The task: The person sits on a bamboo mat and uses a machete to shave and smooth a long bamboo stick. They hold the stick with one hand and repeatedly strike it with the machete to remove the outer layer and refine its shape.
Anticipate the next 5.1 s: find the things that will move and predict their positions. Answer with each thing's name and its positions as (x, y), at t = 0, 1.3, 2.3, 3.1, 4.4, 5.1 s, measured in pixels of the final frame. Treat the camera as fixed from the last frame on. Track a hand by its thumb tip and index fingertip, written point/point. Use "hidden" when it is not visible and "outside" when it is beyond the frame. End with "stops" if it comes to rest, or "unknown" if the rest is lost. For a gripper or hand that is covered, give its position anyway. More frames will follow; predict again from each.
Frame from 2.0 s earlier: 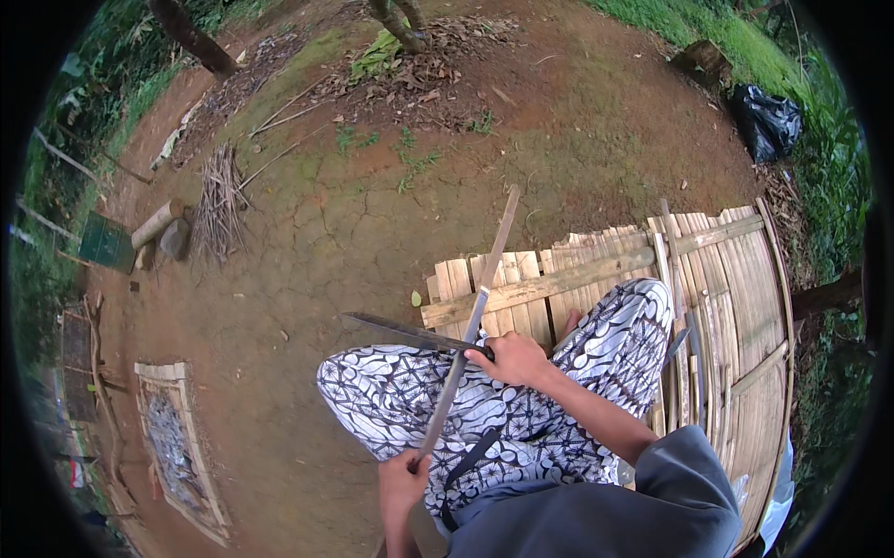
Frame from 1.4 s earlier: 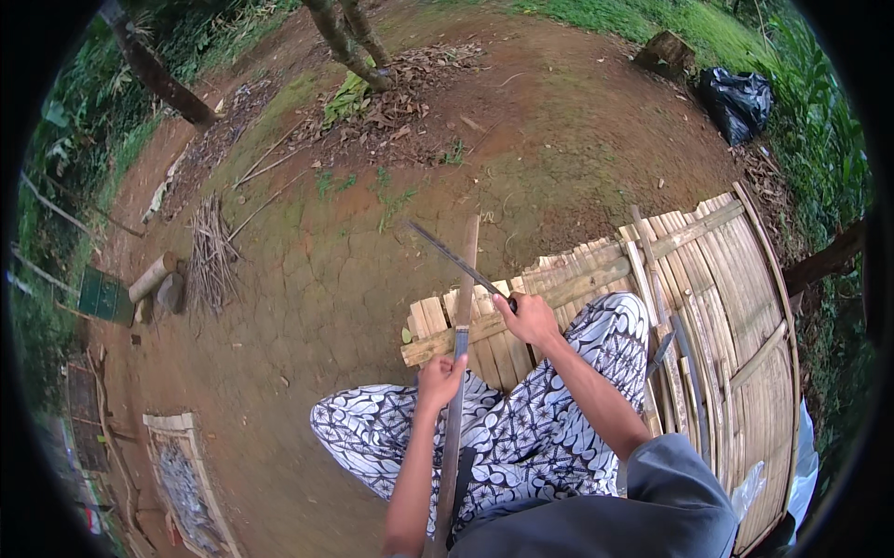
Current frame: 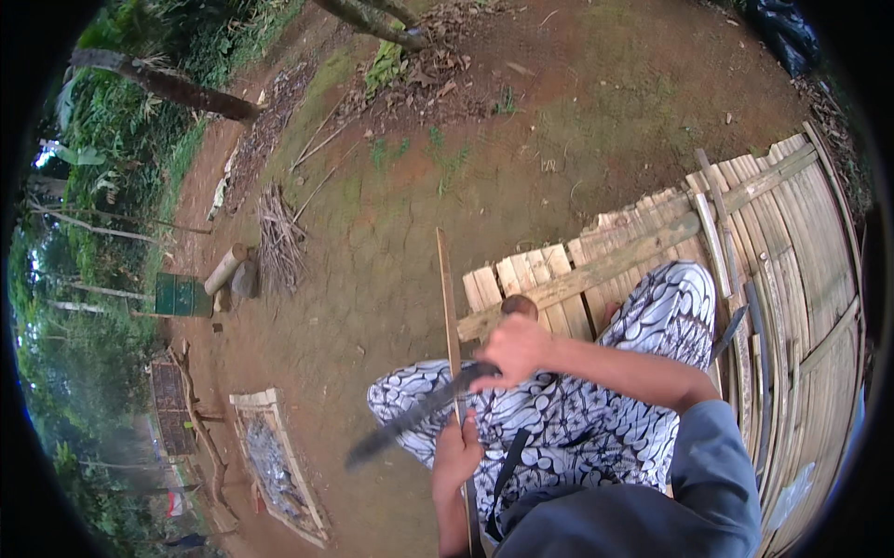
machete: (436, 400) (422, 416) (412, 396) (418, 398) (417, 392) (406, 340)
long bamboo stick: (457, 384) (422, 384) (415, 381) (417, 377) (405, 378) (399, 381)
left hand: (468, 422)/(472, 420) (445, 416)/(432, 387) (440, 417)/(431, 386) (446, 417)/(434, 387) (441, 428)/(431, 396) (439, 433)/(422, 392)
right hand: (475, 386)/(500, 359) (476, 397)/(493, 365) (474, 391)/(495, 367) (477, 385)/(492, 361) (479, 377)/(496, 353) (477, 344)/(494, 328)

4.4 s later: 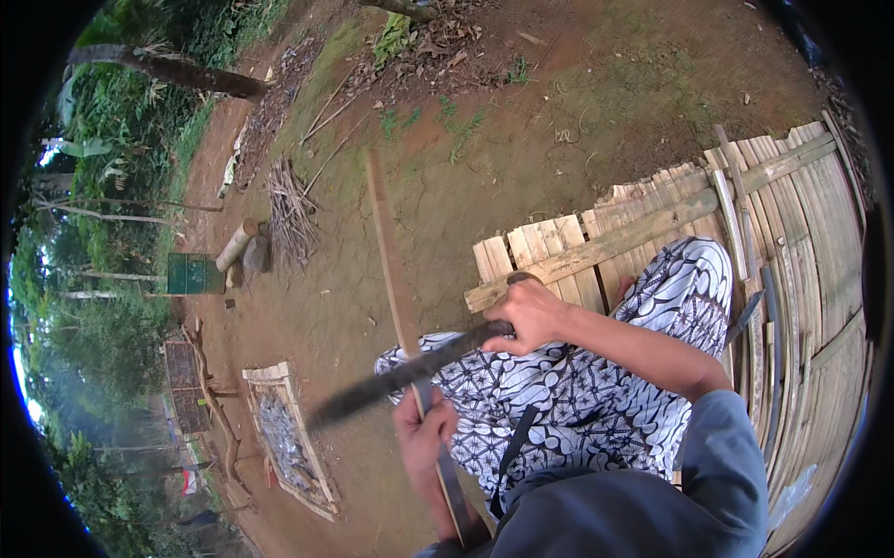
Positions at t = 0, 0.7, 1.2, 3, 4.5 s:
machete: (423, 365) (413, 312) (419, 367) (410, 340) (420, 277)
long bamboo stick: (411, 352) (404, 355) (411, 351) (422, 345) (447, 342)
left hand: (447, 403)/(436, 370) (445, 408)/(428, 366) (437, 391)/(436, 375) (442, 391)/(447, 383) (467, 402)/(466, 391)
right hand: (486, 351)/(504, 326) (485, 317)/(503, 300) (481, 364)/(507, 334) (486, 337)/(508, 310) (494, 287)/(512, 267)

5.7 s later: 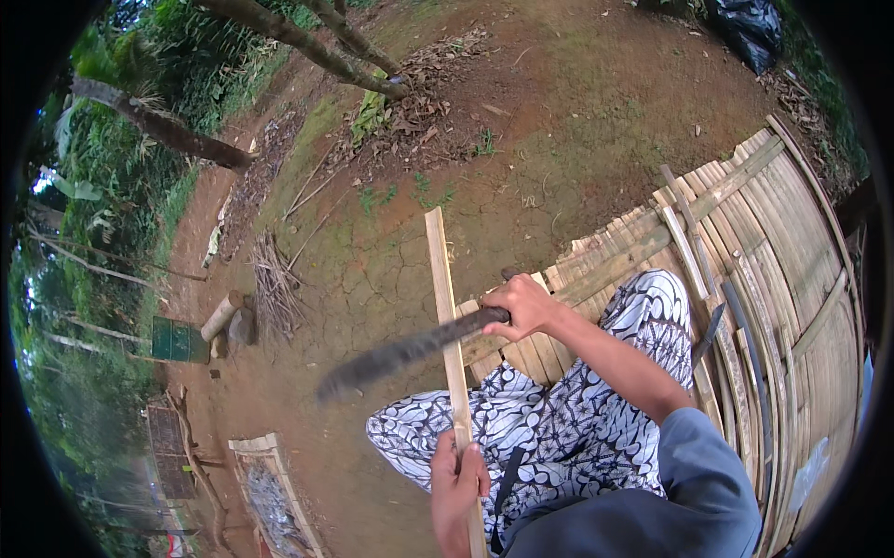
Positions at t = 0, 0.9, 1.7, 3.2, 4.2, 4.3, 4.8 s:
machete: (423, 343) (438, 266) (429, 339) (451, 240) (417, 280) (421, 277) (413, 325)
long bamboo stick: (457, 386) (459, 395) (434, 390) (459, 389) (469, 385) (471, 387) (445, 379)
left hand: (473, 447)/(472, 438) (478, 460)/(479, 457) (461, 457)/(464, 459) (487, 462)/(479, 457) (474, 424)/(483, 424) (480, 428)/(485, 428) (455, 425)/(467, 439)
right hand: (481, 321)/(488, 300) (495, 300)/(509, 288) (485, 340)/(505, 323) (493, 274)/(508, 284) (463, 350)/(472, 341) (464, 349)/(477, 343) (465, 356)/(485, 352)

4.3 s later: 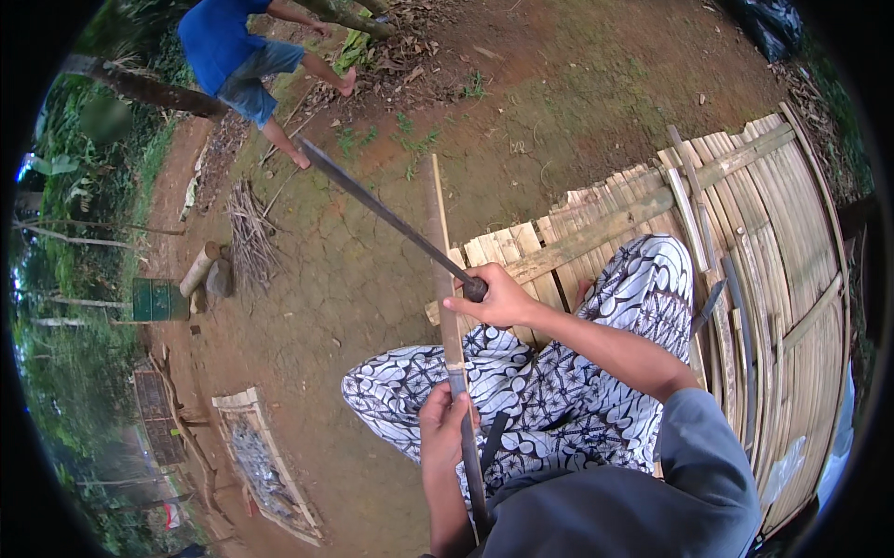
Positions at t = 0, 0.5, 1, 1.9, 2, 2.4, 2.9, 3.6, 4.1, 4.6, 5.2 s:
machete: (398, 225) (389, 278) (383, 344) (409, 385) (418, 373) (417, 360) (396, 250) (409, 228) (429, 197) (425, 216) (381, 314)
long bamboo stick: (453, 349) (424, 339) (381, 335) (412, 325) (413, 333) (418, 330) (397, 335) (395, 349) (391, 358) (383, 324) (421, 328)
left hand: (461, 394)/(467, 394) (434, 391)/(448, 406) (407, 400)/(419, 416) (432, 400)/(442, 415) (432, 404)/(442, 418) (434, 404)/(446, 419) (421, 408)/(434, 425) (424, 413)/(434, 426) (424, 433)/(434, 447) (411, 392)/(424, 407) (440, 378)/(448, 389)
right hand: (445, 306)/(460, 300) (446, 315)/(467, 310) (447, 343)/(466, 317) (458, 347)/(474, 316) (462, 338)/(478, 309) (466, 323)/(477, 300) (467, 278)/(487, 272) (461, 264)/(480, 259) (470, 231)/(493, 249) (468, 238)/(493, 253) (450, 318)/(469, 302)

